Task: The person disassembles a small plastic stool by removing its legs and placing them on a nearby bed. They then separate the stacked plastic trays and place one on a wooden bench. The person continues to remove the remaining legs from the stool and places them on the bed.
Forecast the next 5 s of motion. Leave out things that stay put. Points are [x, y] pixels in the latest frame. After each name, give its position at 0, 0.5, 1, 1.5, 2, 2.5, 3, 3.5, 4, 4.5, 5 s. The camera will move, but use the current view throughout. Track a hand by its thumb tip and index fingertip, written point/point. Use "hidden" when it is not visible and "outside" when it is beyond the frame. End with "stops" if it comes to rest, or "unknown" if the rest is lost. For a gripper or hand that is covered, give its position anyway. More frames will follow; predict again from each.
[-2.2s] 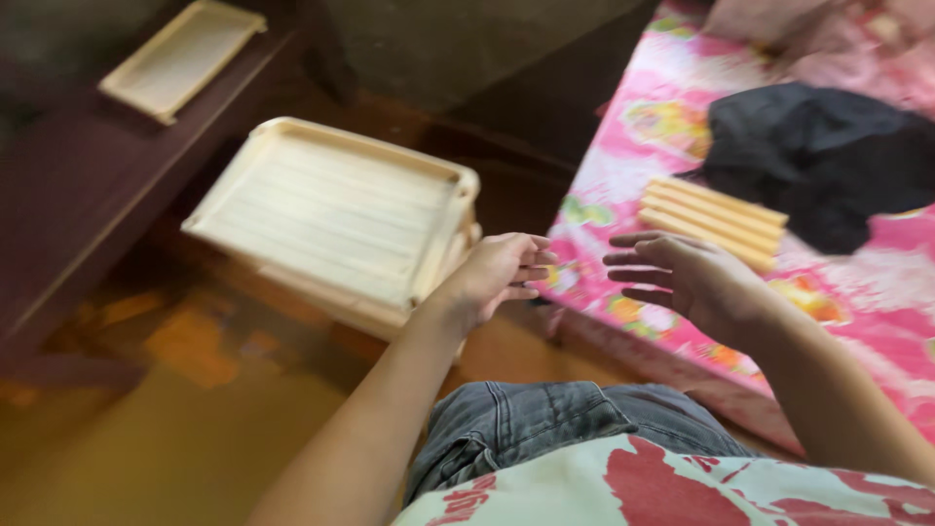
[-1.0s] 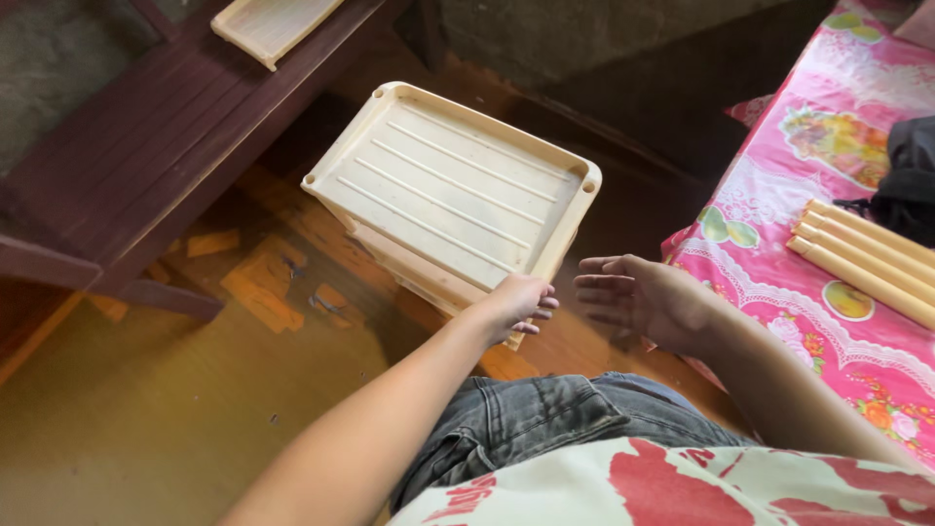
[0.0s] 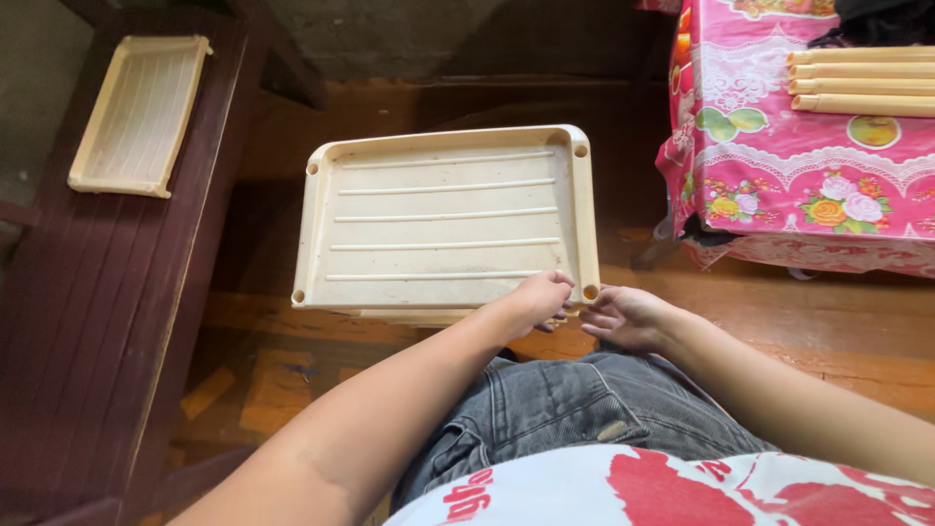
cream ribbed plastic tray: [446, 222] [431, 226] [417, 220] [418, 215] [414, 219] [412, 219] [413, 219] [424, 223] [448, 221] [482, 214] [482, 214]
cream tiered plastic rack: [416, 316] [395, 318] [361, 315] [378, 312] [543, 312] [360, 322] [366, 323] [371, 322] [394, 314] [492, 306] [492, 306]
left hand: [566, 290]/[573, 287] [562, 308]/[578, 287] [581, 299]/[585, 287] [571, 287]/[574, 276] [580, 286]/[571, 264] [580, 285]/[575, 257] [583, 284]/[576, 259] [584, 279]/[584, 264] [579, 290]/[590, 257] [525, 281]/[550, 270] [585, 397]/[609, 373]
right hand: [598, 304]/[592, 291] [594, 314]/[581, 290] [587, 288]/[571, 288] [563, 275]/[550, 276] [561, 258]/[553, 264] [556, 257]/[550, 264] [563, 257]/[553, 265] [576, 264]/[569, 272] [626, 270]/[618, 272] [644, 275]/[618, 256] [729, 383]/[681, 366]

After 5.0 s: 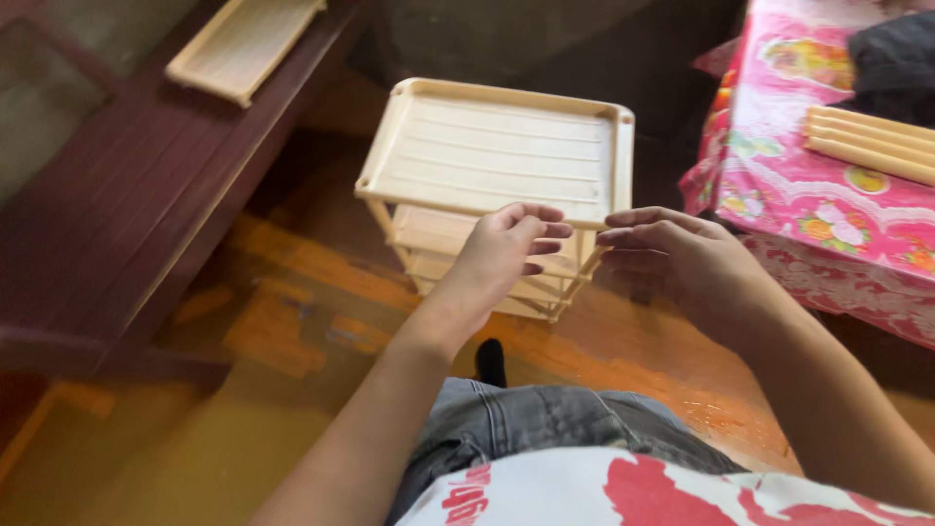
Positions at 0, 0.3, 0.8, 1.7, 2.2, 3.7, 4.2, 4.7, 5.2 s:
cream ribbed plastic tray: [500, 153] [500, 153] [500, 153] [500, 153] [513, 170] [508, 192] [494, 177] [514, 196] [493, 173]
cream tiered plastic rack: [475, 263] [475, 263] [475, 263] [475, 263] [412, 173] [397, 206] [392, 205] [408, 203] [393, 182]
left hand: [534, 220]/[558, 219] [519, 246]/[543, 244] [384, 188]/[409, 188] [388, 136]/[404, 147] [401, 185]/[405, 197] [390, 218]/[389, 227] [391, 212]/[384, 220] [403, 223]/[399, 235] [385, 198]/[384, 215]
right hand: [641, 232]/[612, 226] [640, 244]/[611, 238] [482, 177]/[467, 171] [442, 132]/[436, 137] [431, 191]/[435, 200] [404, 251]/[397, 248] [402, 240]/[397, 238] [400, 238]/[391, 236] [396, 197]/[384, 203]

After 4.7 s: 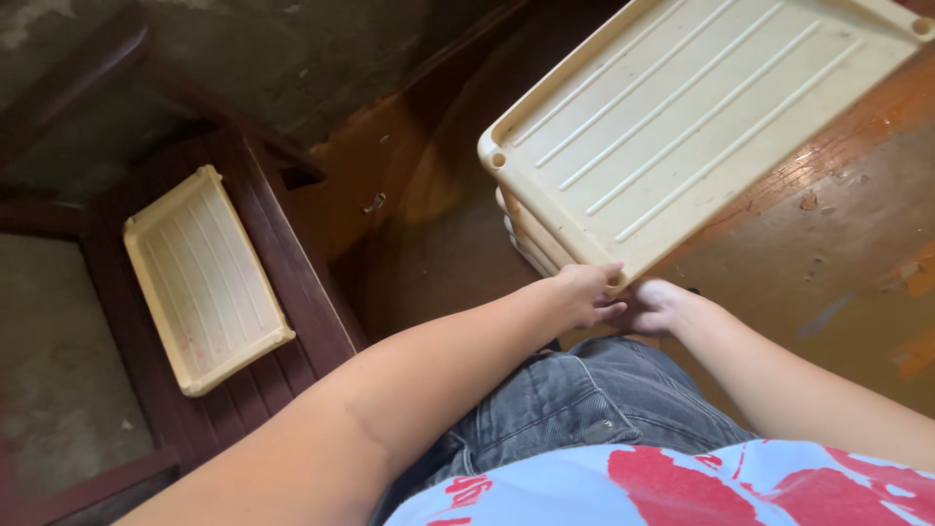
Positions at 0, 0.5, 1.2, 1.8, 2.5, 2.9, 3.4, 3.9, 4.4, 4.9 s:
cream ribbed plastic tray: [690, 117] [644, 119] [663, 139] [657, 146] [650, 150] [617, 129] [626, 130] [686, 109] [723, 106] [692, 98]
cream tiered plastic rack: [532, 237] [500, 235] [578, 290] [592, 300] [609, 313] [593, 273] [573, 224] [553, 176] [567, 180] [565, 189]
left hand: [617, 263]/[612, 276] [565, 260]/[569, 274] [522, 226]/[521, 233] [519, 230]/[527, 241] [529, 266]/[525, 271] [560, 276]/[558, 280] [571, 270]/[564, 277] [631, 243]/[628, 256] [659, 236]/[644, 253] [677, 273]/[693, 222]
right hand: [605, 276]/[594, 284] [624, 250]/[601, 268] [711, 254]/[712, 261] [746, 289]/[751, 298] [723, 293]/[733, 292] [748, 223]/[751, 223] [673, 288]/[657, 275] [663, 259]/[640, 258] [661, 249]/[639, 251] [666, 243]/[648, 240]

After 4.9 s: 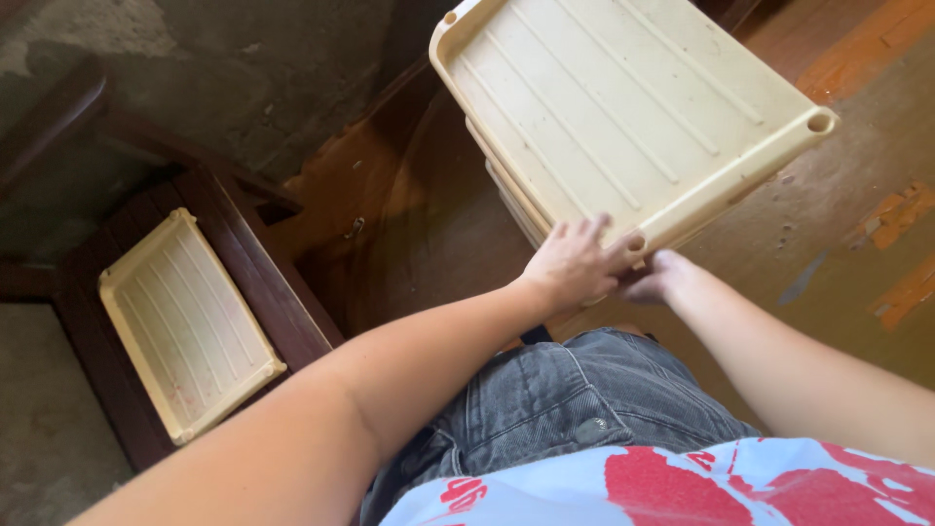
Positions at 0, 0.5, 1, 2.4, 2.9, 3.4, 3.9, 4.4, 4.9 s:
cream ribbed plastic tray: [621, 102] [605, 115] [598, 117] [589, 146] [648, 183] stops
cream tiered plastic rack: [514, 197] [507, 207] [503, 212] [497, 240] [674, 305] stops
left hand: [619, 275]/[628, 226] [592, 295]/[649, 252] [610, 272]/[642, 247] [632, 313]/[664, 286] [603, 292]/[579, 259] [642, 291]/[638, 269] outside outside outside
right hand: [618, 240]/[600, 240] [612, 257]/[597, 266] [600, 248]/[575, 249] [692, 257]/[640, 268] [673, 283]/[649, 292] [852, 271]/[790, 255] outside outside outside

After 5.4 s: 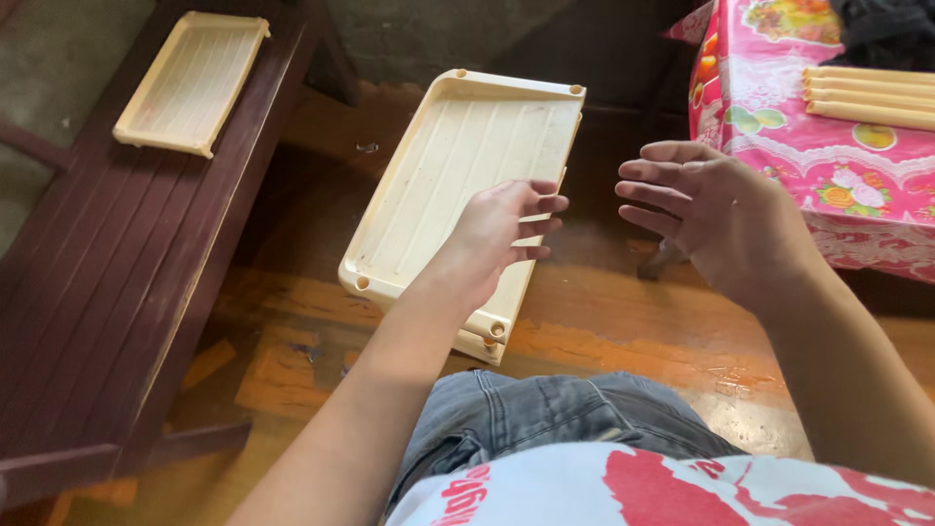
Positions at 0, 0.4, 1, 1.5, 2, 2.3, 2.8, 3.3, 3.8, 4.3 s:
cream ribbed plastic tray: [460, 197] [460, 197] [460, 197] [433, 196] [421, 195] [423, 192] [439, 200] [449, 223] [450, 229] [447, 217]
cream tiered plastic rack: [479, 348] [479, 348] [479, 348] [479, 348] [504, 253] [501, 270] [508, 290] hidden hidden hidden
left hand: [529, 196]/[556, 189] [497, 150]/[527, 150] [468, 145]/[488, 141] [491, 175]/[500, 176] [477, 215]/[469, 230] [466, 210]/[463, 219] [480, 231]/[474, 244] [494, 261]/[493, 280] [515, 206]/[513, 227] [527, 161]/[528, 142]
right hand: [695, 167]/[655, 151] [628, 113]/[594, 107] [553, 75]/[541, 80] [532, 126]/[532, 115] [535, 153]/[534, 150] [565, 191]/[549, 195] [581, 213]/[574, 209] [577, 214]/[579, 224] [554, 194]/[554, 199] [546, 200]/[544, 200]

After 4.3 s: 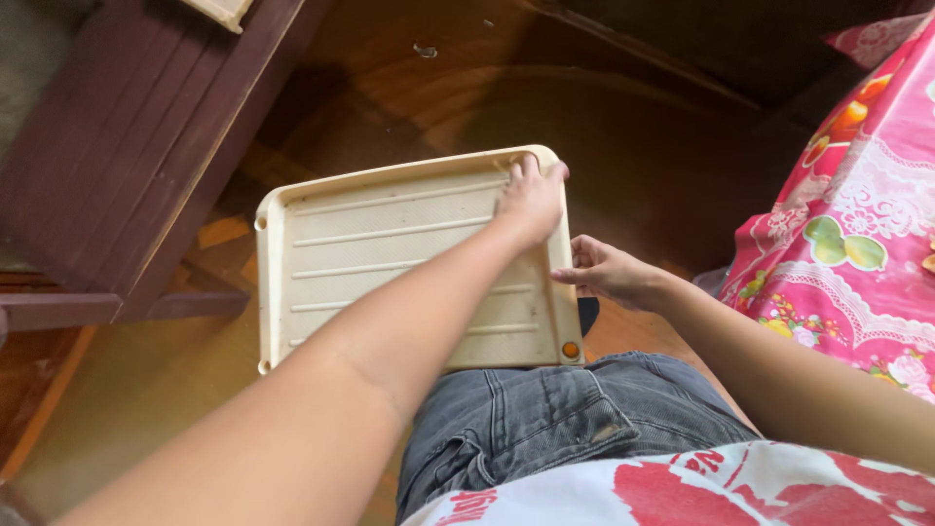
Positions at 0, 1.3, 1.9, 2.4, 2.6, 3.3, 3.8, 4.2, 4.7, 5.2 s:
cream ribbed plastic tray: [416, 266] [436, 291] [430, 304] [427, 301] [454, 273] [441, 289] [459, 288] [465, 292] [452, 294] [466, 293]
cream plastic tube leg: hidden hidden hidden hidden hidden [641, 238] [678, 241] [680, 272] [701, 246] [699, 265]
left hand: [550, 201]/[560, 173] [593, 219]/[561, 197] [586, 225]/[557, 225] [584, 224]/[558, 221] [635, 215]/[609, 213] [634, 186]/[611, 201] [570, 225]/[568, 198] [521, 275]/[513, 248] [494, 272]/[494, 244] [347, 254]/[320, 225]
right hand: [554, 273]/[555, 260] [590, 229]/[568, 246] [550, 232]/[537, 241] [547, 227]/[534, 234] [577, 231]/[564, 238] [627, 238]/[609, 241] [648, 265]/[646, 268] [649, 281]/[645, 289] [649, 263]/[655, 269] [642, 299]/[656, 296]

